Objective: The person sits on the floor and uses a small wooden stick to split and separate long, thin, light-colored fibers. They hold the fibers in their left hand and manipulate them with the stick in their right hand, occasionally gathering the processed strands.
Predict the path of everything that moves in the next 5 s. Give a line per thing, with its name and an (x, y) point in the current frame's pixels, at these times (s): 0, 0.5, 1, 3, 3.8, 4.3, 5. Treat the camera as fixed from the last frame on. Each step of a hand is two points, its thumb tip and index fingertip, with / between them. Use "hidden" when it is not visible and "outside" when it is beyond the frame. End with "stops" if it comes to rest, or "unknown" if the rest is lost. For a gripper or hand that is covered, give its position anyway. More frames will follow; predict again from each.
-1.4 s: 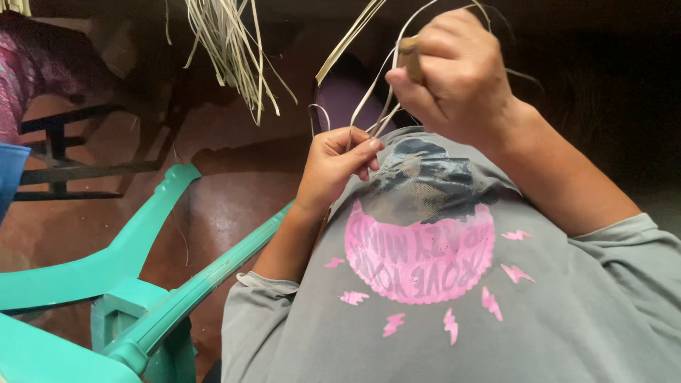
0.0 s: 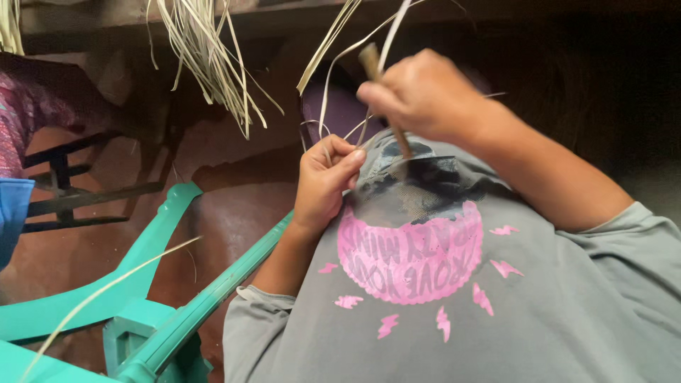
small wooden stick: (387, 103) (353, 132) hidden hidden (438, 101) (439, 98) (444, 95)
small bunch of pale fiber strips: (346, 133) (338, 127) (329, 155) (345, 127) (379, 129) (379, 128) (386, 130)
left hand: (363, 154)/(354, 158) (361, 155)/(365, 160) (333, 178)/(327, 185) (347, 148)/(345, 146) (383, 149)/(382, 144) (380, 149)/(378, 151) (385, 153)/(380, 155)
right hand: (363, 90)/(380, 113) (340, 134)/(367, 147) (486, 25)/(491, 28) (436, 20)/(430, 47) (404, 94)/(401, 89) (407, 94)/(403, 91) (418, 84)/(415, 83)

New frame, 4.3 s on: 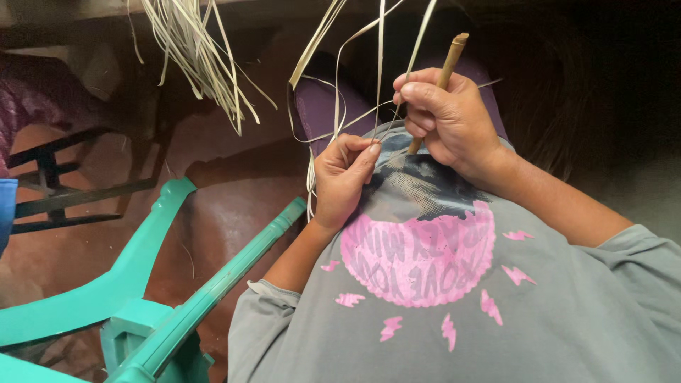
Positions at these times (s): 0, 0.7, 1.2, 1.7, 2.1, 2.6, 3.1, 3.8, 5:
small wooden stick: (437, 94) (442, 89) (441, 93) (430, 104) (428, 104) (432, 103) (434, 104) (439, 101) (385, 101)
small bunch of pale fiber strips: (375, 126) (382, 127) (374, 114) (374, 110) (381, 109) (384, 110) (392, 108) (397, 109) (374, 111)
left hand: (376, 148)/(374, 150) (381, 152)/(376, 154) (375, 126)/(391, 120) (382, 115)/(388, 118) (387, 117)/(392, 117) (391, 117)/(395, 119) (396, 115)/(398, 122) (398, 124)/(400, 129) (386, 127)/(362, 152)
right hand: (404, 90)/(399, 87) (414, 79)/(412, 77) (404, 88)/(403, 88) (391, 105)/(393, 99) (394, 108)/(397, 102) (401, 102)/(397, 101) (399, 102)/(401, 102) (414, 88)/(413, 91) (358, 102)/(387, 105)

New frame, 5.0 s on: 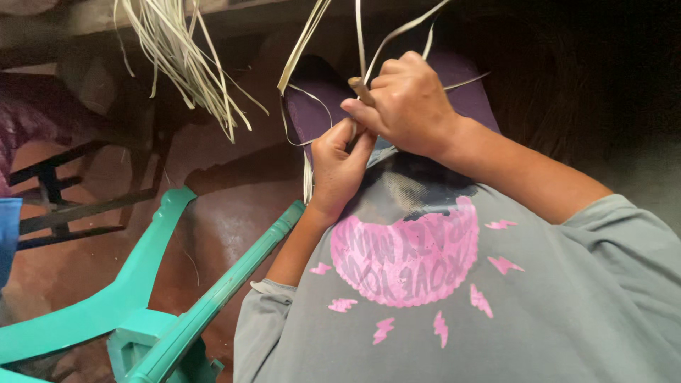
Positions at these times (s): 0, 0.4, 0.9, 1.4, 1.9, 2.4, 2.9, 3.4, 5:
small wooden stick: (370, 101) (435, 26) (361, 142) (394, 69) (421, 9) (344, 93) (344, 102) (332, 112) hidden
small bunch of pale fiber strips: (360, 112) (353, 124) (348, 122) (343, 116) (324, 152) (319, 104) (322, 91) (310, 98) (300, 150)
left hand: (373, 127)/(350, 153) (362, 142)/(360, 155) (357, 143)/(345, 146) (352, 134)/(349, 147) (330, 172)/(327, 183) (338, 110)/(348, 115) (347, 115)/(350, 105) (335, 127)/(337, 135) (306, 168)/(314, 173)
right hand: (344, 104)/(373, 105) outside/(439, 18) (346, 129)/(374, 129) (368, 33)/(411, 66) (382, 1)/(416, 25) (316, 74)/(361, 91) (322, 98)/(352, 96) (310, 106)/(343, 107) (399, 2)/(466, 7)

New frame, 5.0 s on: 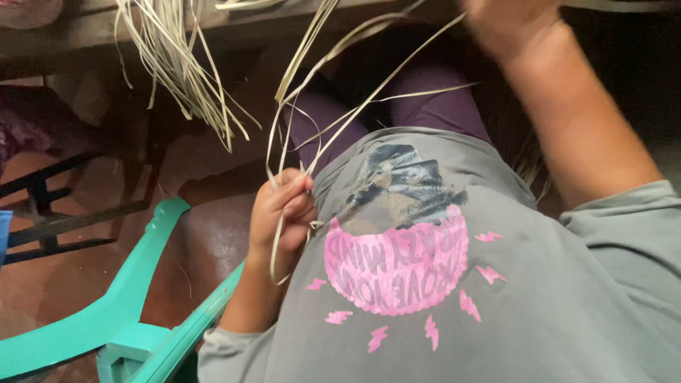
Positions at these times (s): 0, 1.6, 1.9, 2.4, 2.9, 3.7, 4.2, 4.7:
small wooden stick: hidden hidden (376, 65) (334, 114) (365, 70) (402, 15) (350, 159) (416, 10)
small bunch of pale fiber strips: (298, 162) (301, 161) (310, 159) (299, 153) (262, 157) (298, 161) (316, 152) (307, 148)
left hand: (303, 178)/(311, 184) (313, 172)/(318, 181) (326, 180)/(328, 191) (312, 170)/(311, 181) (261, 178)/(267, 177) (317, 175)/(320, 184) (341, 160)/(334, 167) (320, 161)/(322, 170)
right hand: (394, 22)/(459, 27) (413, 9)/(451, 3) (356, 69)/(383, 70) (303, 111)/(351, 119) unknown

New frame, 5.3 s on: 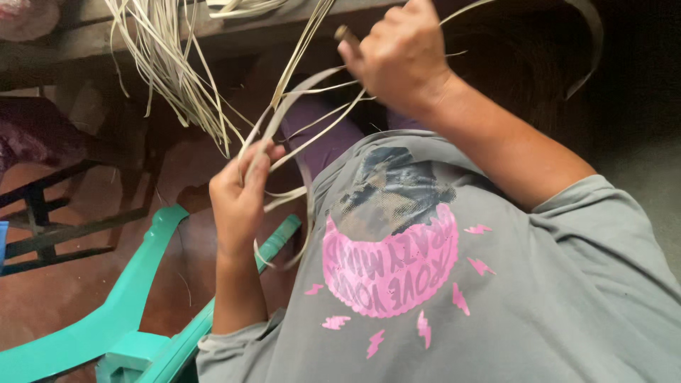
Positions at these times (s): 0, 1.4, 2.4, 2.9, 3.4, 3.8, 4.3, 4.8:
small wooden stick: (360, 51) (535, 6) outside outside (359, 145) (420, 32) outside (379, 119)
small bunch of pale fiber strips: (268, 144) (215, 187) (304, 193) (274, 170) (323, 160) (319, 173) (304, 171) (308, 168)
left hand: (277, 161)/(281, 154) (228, 219)/(231, 213) (321, 227)/(306, 243) (287, 203)/(289, 212) (355, 167)/(356, 175) (331, 199)/(331, 206) (300, 213)/(298, 223) (323, 192)/(333, 189)
right hand: (334, 43)/(375, 63) outside outside outside (326, 143)/(365, 150) (397, 3)/(432, 26) outside (356, 83)/(352, 91)

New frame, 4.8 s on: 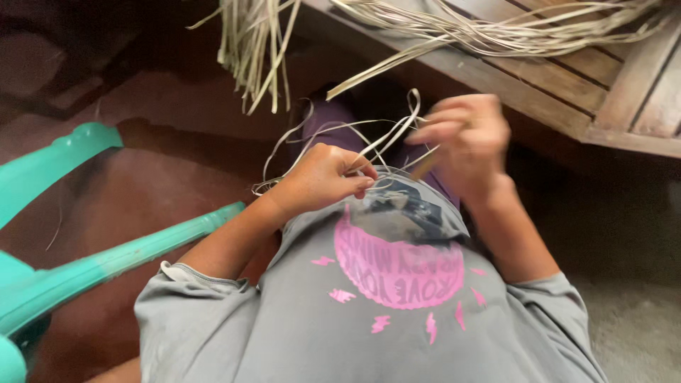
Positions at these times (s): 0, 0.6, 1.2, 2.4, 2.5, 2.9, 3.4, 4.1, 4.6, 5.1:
small wooden stick: (442, 151) (491, 93) (481, 129) (532, 118) (591, 103) (462, 148) (577, 96) (454, 152) (494, 100) (440, 119)
small bunch of pale fiber strips: (362, 157) (351, 170) (387, 155) (360, 153) (346, 150) (368, 149) (365, 168) (383, 132) (320, 153) (400, 158)
left hand: (367, 183)/(373, 186) (357, 196)/(358, 213) (402, 176)/(403, 193) (376, 154)/(371, 156) (372, 156)/(367, 154) (417, 164)/(411, 167) (389, 185)/(392, 186) (428, 161)/(441, 158) (318, 172)/(336, 165) (409, 166)/(413, 174)
right hand: (443, 115)/(433, 119) (483, 67)/(489, 99) (472, 123)/(470, 141) (519, 85)/(502, 125) (585, 60)/(555, 113) (443, 135)/(440, 152) (580, 64)/(575, 98) (441, 114)/(424, 153) (488, 86)/(495, 113) (438, 107)/(451, 123)

